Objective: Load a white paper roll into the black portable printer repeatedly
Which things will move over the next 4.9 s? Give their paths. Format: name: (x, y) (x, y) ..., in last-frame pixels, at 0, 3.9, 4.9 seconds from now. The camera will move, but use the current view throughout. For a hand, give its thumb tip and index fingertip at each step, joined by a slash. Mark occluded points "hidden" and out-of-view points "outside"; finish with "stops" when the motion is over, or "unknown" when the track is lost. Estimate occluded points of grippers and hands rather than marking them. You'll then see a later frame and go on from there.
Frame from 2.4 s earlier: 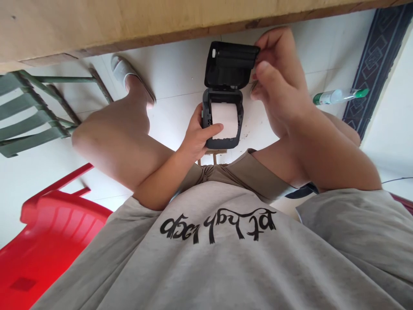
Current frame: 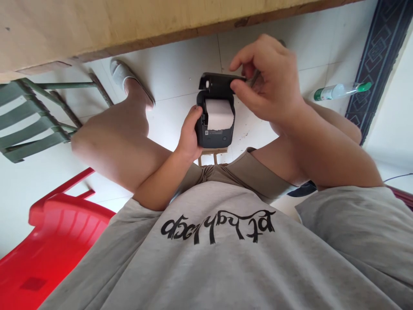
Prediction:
black portable printer: (216, 116) (214, 120) (216, 105)
white paper roll with narrow core: hidden (222, 104) (217, 118)
left hand: (198, 102)/(207, 110) (196, 100)/(205, 110) (219, 115)/(208, 110)
right hand: (232, 85)/(225, 75) (215, 114)/(206, 93) (216, 126)/(227, 123)

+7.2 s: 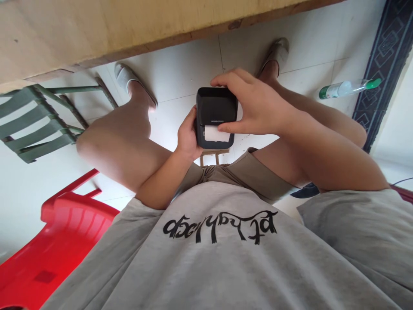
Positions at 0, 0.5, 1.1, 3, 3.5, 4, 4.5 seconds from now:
black portable printer: (216, 115) (218, 116) (212, 113) (213, 112) (217, 117) (215, 131) (206, 133)
white paper roll with narrow core: (216, 133) (220, 113) (233, 87) hidden hidden hidden hidden
left hand: (193, 102)/(206, 109) (200, 102)/(207, 111) (191, 100)/(204, 109) (189, 100)/(209, 110) (194, 102)/(212, 113) (205, 115)/(207, 120) (198, 119)/(200, 125)
right hand: (219, 127)/(208, 89) (229, 90)/(224, 98) (240, 96)/(225, 75) unknown

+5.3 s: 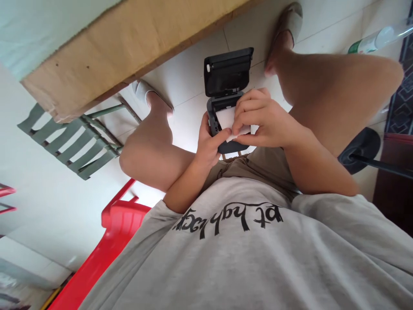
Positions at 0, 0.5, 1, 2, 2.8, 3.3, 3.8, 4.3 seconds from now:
black portable printer: (228, 112) (230, 115) (242, 107) (228, 108) (227, 100) (227, 75) (233, 73) (237, 90)
white paper roll with wide core: (230, 121) (233, 127) (243, 120) (232, 129) (227, 117) (228, 105) (236, 97) (240, 116)
left hand: (232, 124)/(219, 114) (231, 133)/(221, 114) (246, 125)/(231, 106) (216, 101)/(218, 103) (204, 89)/(224, 87) (198, 61)/(233, 63) (202, 63)/(231, 56) (217, 72)/(233, 70)
right hand: (232, 135)/(236, 133) (253, 102)/(260, 53) unknown

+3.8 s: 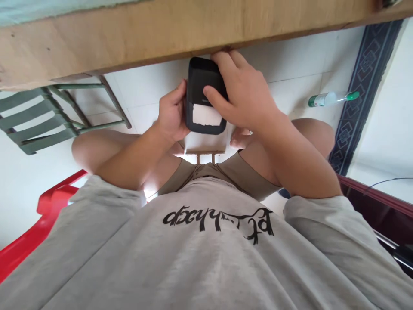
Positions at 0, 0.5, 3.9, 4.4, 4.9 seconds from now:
black portable printer: (206, 96) (206, 111) (207, 122) (208, 122) (210, 118)
white paper roll with wide core: (207, 115) (205, 133) hidden hidden hidden
left hand: (181, 79)/(206, 82) (191, 92)/(205, 94) (195, 110)/(202, 114) (201, 108)/(204, 114) (203, 101)/(211, 112)
right hand: (208, 88)/(209, 65) (207, 126)/(201, 82) unknown

